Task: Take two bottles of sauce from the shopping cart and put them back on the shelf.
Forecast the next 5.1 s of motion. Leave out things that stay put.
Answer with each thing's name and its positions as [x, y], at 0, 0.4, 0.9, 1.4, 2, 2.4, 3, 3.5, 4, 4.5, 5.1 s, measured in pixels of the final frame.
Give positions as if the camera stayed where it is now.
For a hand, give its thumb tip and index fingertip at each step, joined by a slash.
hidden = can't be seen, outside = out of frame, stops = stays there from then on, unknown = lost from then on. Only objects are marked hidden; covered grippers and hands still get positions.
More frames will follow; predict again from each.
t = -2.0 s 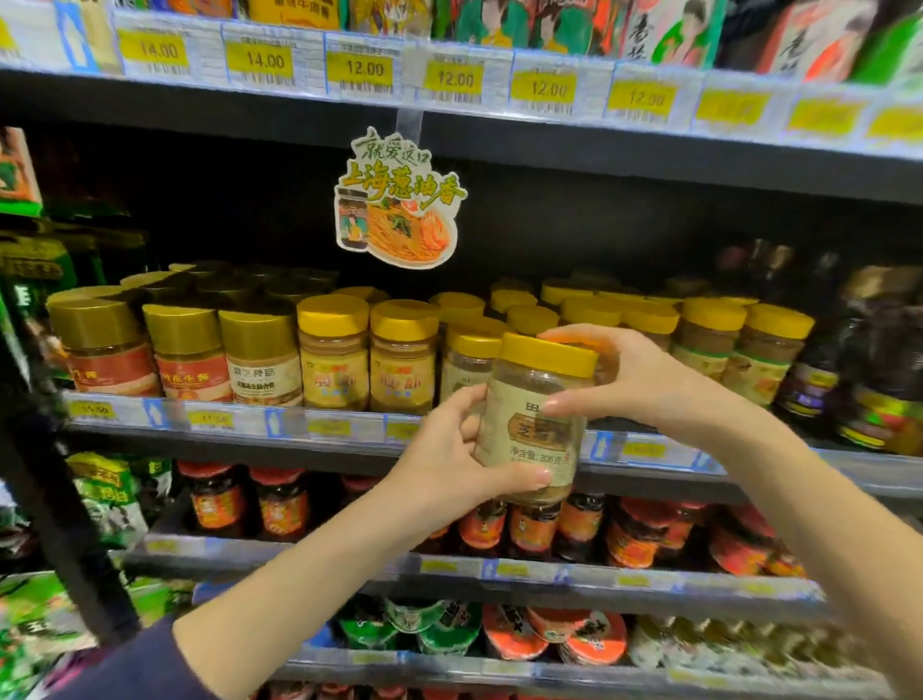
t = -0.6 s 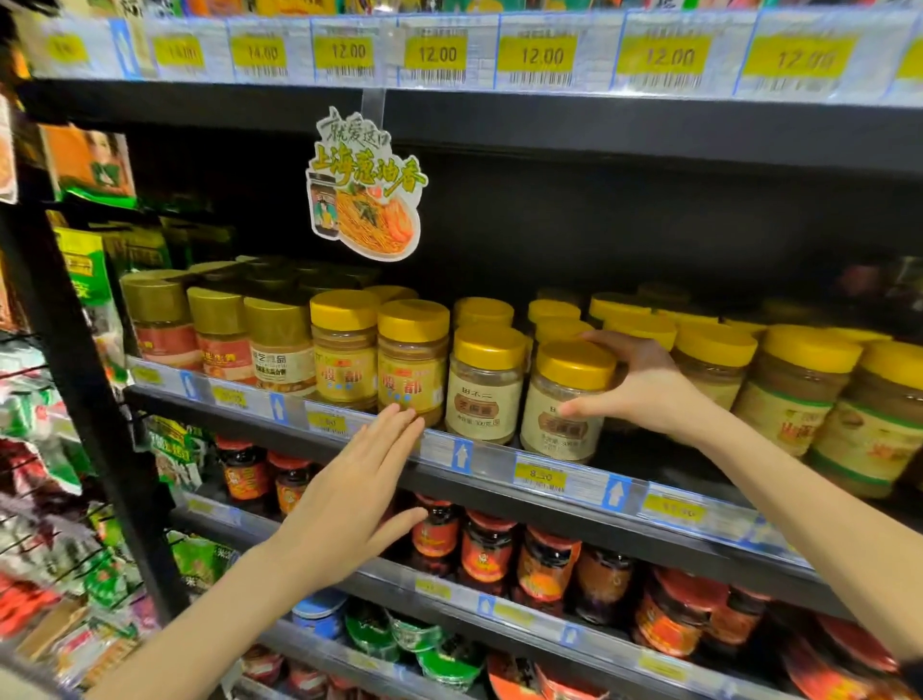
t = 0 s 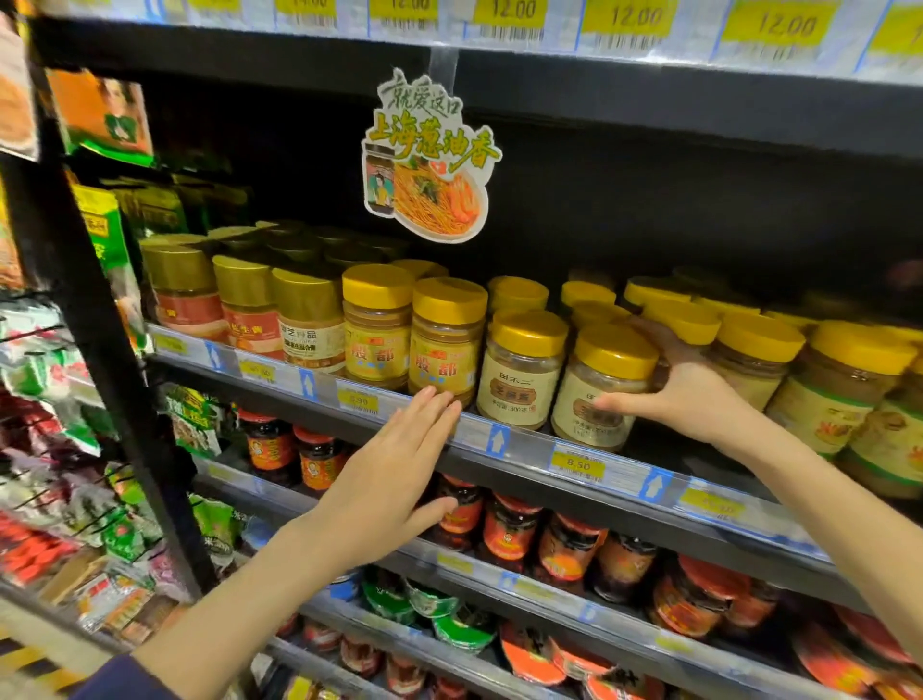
left hand: [462, 498]/[454, 403] [286, 524]/[312, 421] outside outside outside outside outside outside outside outside outside
right hand: [589, 404]/[618, 315] [452, 469]/[465, 367] outside outside outside outside outside outside outside outside outside

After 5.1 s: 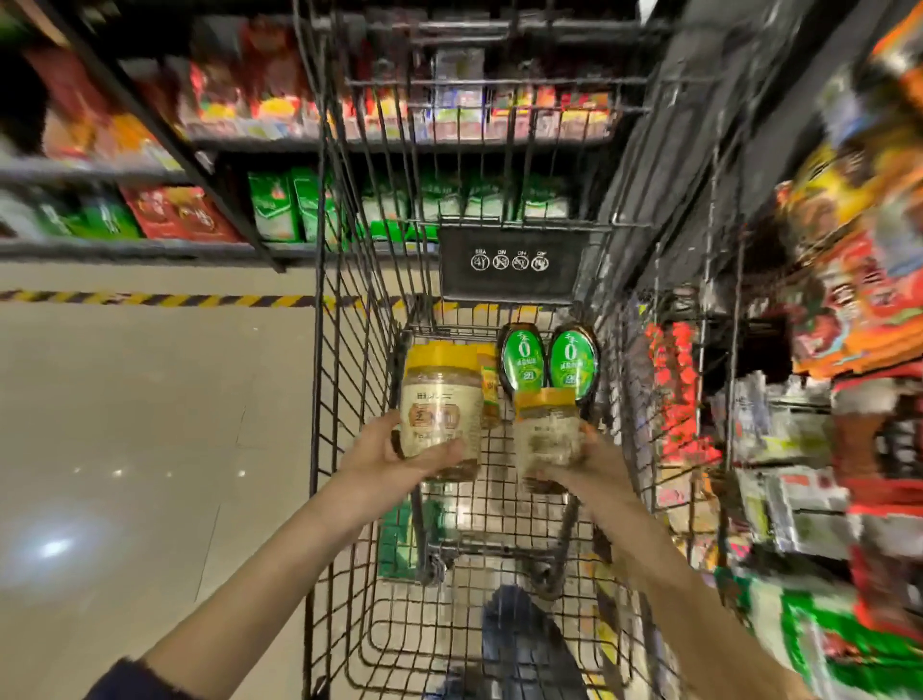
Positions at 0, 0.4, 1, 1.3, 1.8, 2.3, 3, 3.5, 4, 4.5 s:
sesame paste jar with yellow lid and cream label: [441, 410] [506, 323] hidden hidden hidden hidden hidden hidden hidden hidden
sesame paste jar with yellow lid and cream label: [548, 437] [727, 369] hidden hidden hidden hidden hidden hidden hidden hidden
left hand: [470, 448]/[438, 419] [520, 434]/[504, 344] unknown
right hand: [518, 478]/[545, 441] [682, 482]/[778, 400] unknown

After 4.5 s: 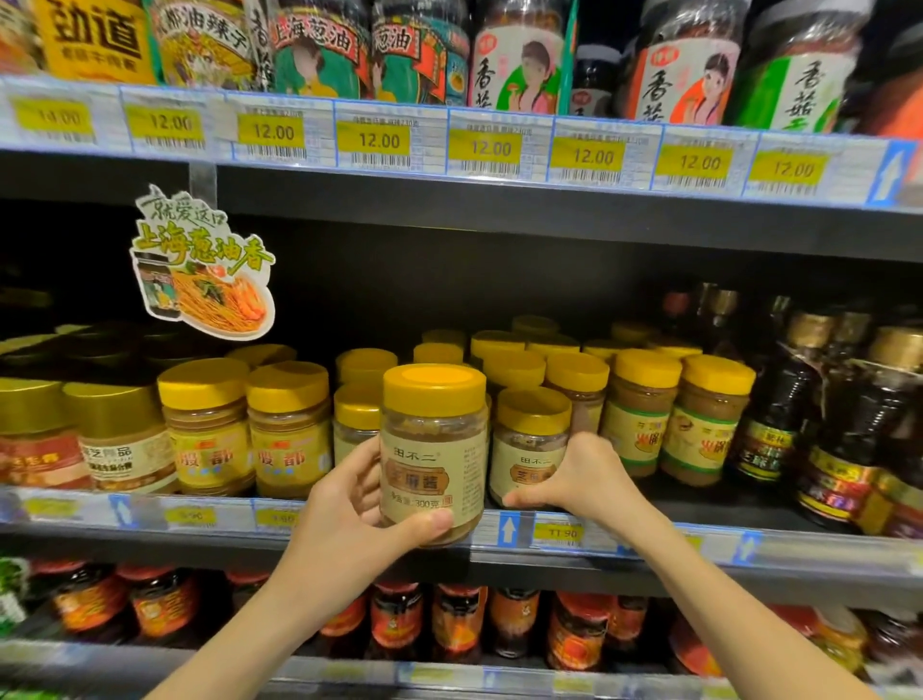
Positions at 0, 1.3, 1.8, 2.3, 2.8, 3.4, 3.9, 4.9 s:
sesame paste jar with yellow lid and cream label: [434, 453] [669, 420] [629, 452] [623, 457] [624, 457] [633, 488] hidden hidden
left hand: [454, 533]/[429, 440] [680, 511]/[590, 386] [521, 548]/[487, 498] [513, 554]/[489, 495] [523, 563]/[491, 490] outside/[274, 599] outside unknown
right hand: [497, 499]/[536, 462] [670, 415]/[631, 326] [608, 449]/[603, 374] [599, 459]/[611, 357] [595, 458]/[616, 360] [510, 639]/[512, 513] outside outside

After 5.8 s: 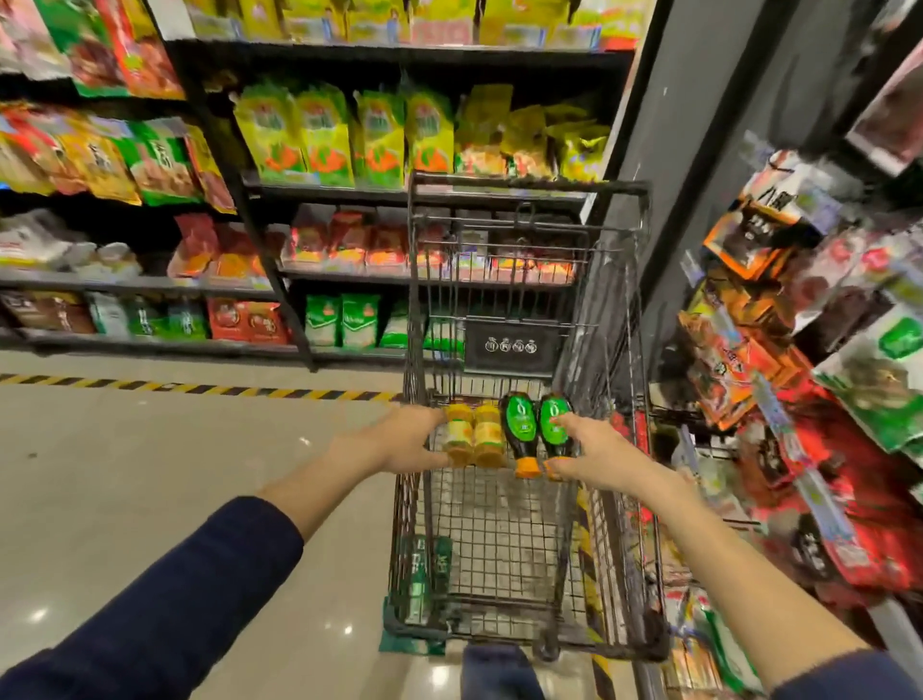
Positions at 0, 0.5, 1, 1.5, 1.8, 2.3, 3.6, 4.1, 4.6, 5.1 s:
hot pot sauce jar with yellow and green label: [459, 433] [459, 433] [459, 433] [457, 432] [458, 418] [454, 403] [470, 365] [484, 289] [528, 265] hidden
hot pot sauce jar with yellow and green label: [489, 433] [489, 433] [489, 433] [489, 433] [489, 433] [480, 435] [506, 381] [563, 306] [721, 332] hidden
left hand: [454, 453]/[448, 412] [480, 421]/[467, 418] [479, 442]/[462, 445] [474, 445]/[452, 453] [477, 430]/[467, 432] [477, 406]/[461, 423] [493, 376]/[477, 381] [495, 324]/[491, 302] [519, 344]/[536, 276] unknown
right hand: [545, 463]/[551, 414] [527, 414]/[529, 398] [509, 443]/[510, 431] [506, 443]/[508, 432] [502, 439]/[508, 433] [478, 441]/[496, 451] [502, 399]/[507, 390] [537, 333]/[562, 314] [626, 408]/[700, 355] unknown

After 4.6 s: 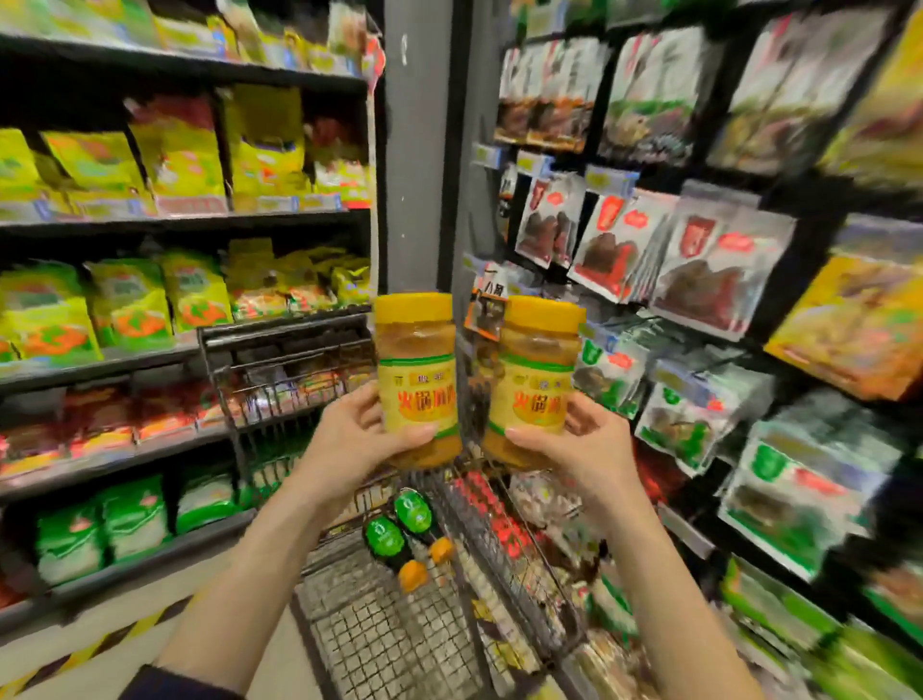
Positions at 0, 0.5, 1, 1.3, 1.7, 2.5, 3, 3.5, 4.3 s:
hot pot sauce jar with yellow and green label: [417, 380] outside hidden hidden hidden hidden hidden hidden hidden
hot pot sauce jar with yellow and green label: [532, 381] outside hidden hidden hidden hidden hidden hidden hidden
left hand: [440, 431]/[428, 384] outside unknown
right hand: [513, 442]/[532, 397] outside unknown

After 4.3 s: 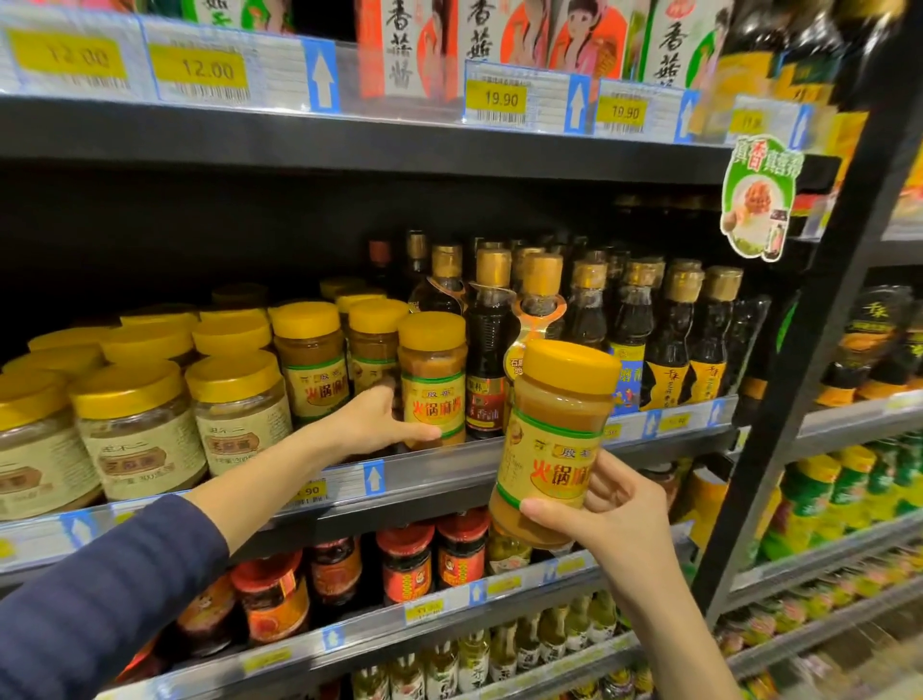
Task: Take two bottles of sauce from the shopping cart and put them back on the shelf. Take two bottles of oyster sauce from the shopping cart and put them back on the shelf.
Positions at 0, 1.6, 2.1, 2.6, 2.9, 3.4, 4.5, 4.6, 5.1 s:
hot pot sauce jar with yellow and green label: [554, 442] hidden hidden [350, 390] [348, 388] [348, 388] hidden hidden hidden
right hand: [527, 524]/[543, 447] [395, 542]/[417, 457] [406, 532]/[417, 453] [411, 533]/[414, 450] [412, 539]/[409, 443] outside/[152, 584] unknown

